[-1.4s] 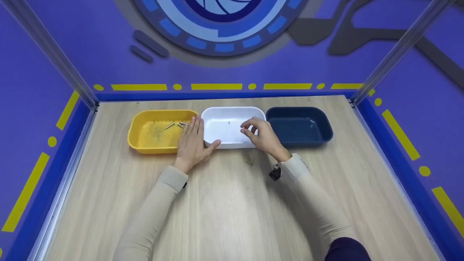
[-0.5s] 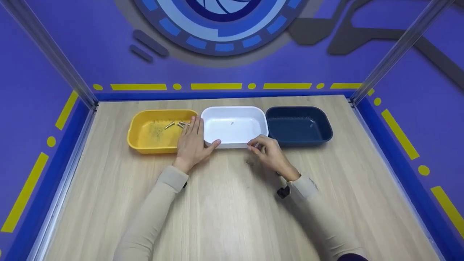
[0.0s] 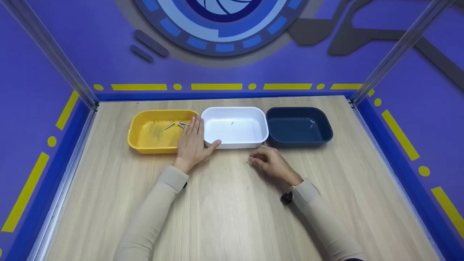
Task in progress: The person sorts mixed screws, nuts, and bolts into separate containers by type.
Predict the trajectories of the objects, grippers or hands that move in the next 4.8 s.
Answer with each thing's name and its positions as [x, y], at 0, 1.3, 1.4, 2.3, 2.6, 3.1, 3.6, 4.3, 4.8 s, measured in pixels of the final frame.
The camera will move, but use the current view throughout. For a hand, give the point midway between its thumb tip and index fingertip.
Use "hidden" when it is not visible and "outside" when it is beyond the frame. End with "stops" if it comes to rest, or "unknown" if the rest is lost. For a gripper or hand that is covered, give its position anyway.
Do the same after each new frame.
small silver screw: hidden [251, 164] [251, 164] [250, 160] [249, 154] [247, 146] [243, 135] [237, 121] [238, 117]
right hand: [252, 162] [254, 167] [254, 168] [252, 163] [252, 157] [249, 150] [246, 137] [240, 123] [241, 118]

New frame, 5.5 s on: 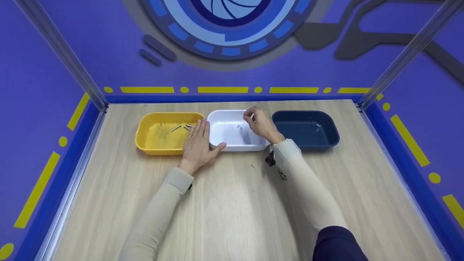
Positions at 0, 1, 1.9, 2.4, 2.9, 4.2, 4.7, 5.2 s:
small silver screw: [252, 166] [252, 166] [252, 166] [252, 166] [251, 166] [251, 165] [250, 160] [248, 155]
right hand: [247, 120] [251, 133] [253, 153] [253, 162] [254, 167] [254, 168] [254, 164] [251, 160]

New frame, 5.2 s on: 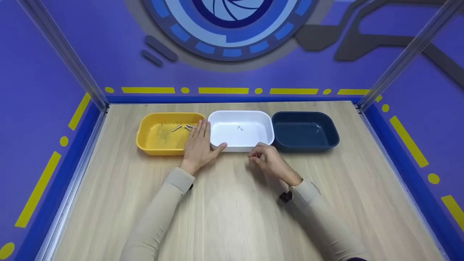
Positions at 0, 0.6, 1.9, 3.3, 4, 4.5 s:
small silver screw: [249, 156] [245, 149] [234, 128] [238, 120] [240, 120] [236, 134]
right hand: [252, 161] [248, 154] [238, 131] [241, 124] [244, 123] [253, 123]

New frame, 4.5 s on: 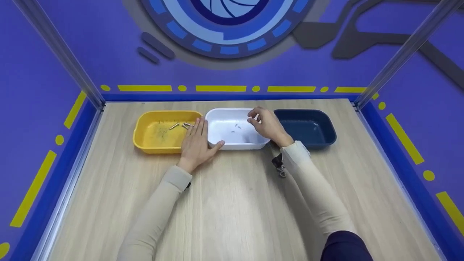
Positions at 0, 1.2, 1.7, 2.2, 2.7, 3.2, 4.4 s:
left hand: [218, 133] [227, 136] [254, 149] [277, 165] [279, 166] [282, 170] [284, 172]
right hand: [251, 121] [302, 132] [323, 136] [327, 138] stops

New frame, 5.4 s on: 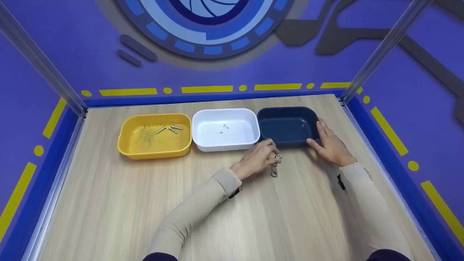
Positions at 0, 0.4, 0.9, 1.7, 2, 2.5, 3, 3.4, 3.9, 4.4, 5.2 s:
silver hex nut: [278, 157] [282, 147] [282, 131] [277, 125] hidden hidden hidden [265, 121] stops
left hand: [282, 160] [286, 152] [285, 136] [279, 129] [279, 127] [277, 127] [280, 139] [279, 158] [278, 173] [278, 176] [279, 178]

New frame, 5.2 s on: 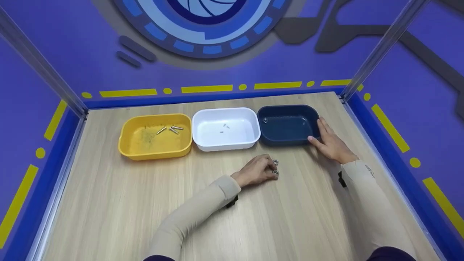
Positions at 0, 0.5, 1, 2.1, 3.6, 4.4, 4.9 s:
silver hex nut: [276, 172] [278, 164] [280, 138] [278, 119] hidden [263, 128] [263, 128]
left hand: [280, 177] [281, 169] [283, 142] [281, 122] [284, 130] [286, 157] [282, 166]

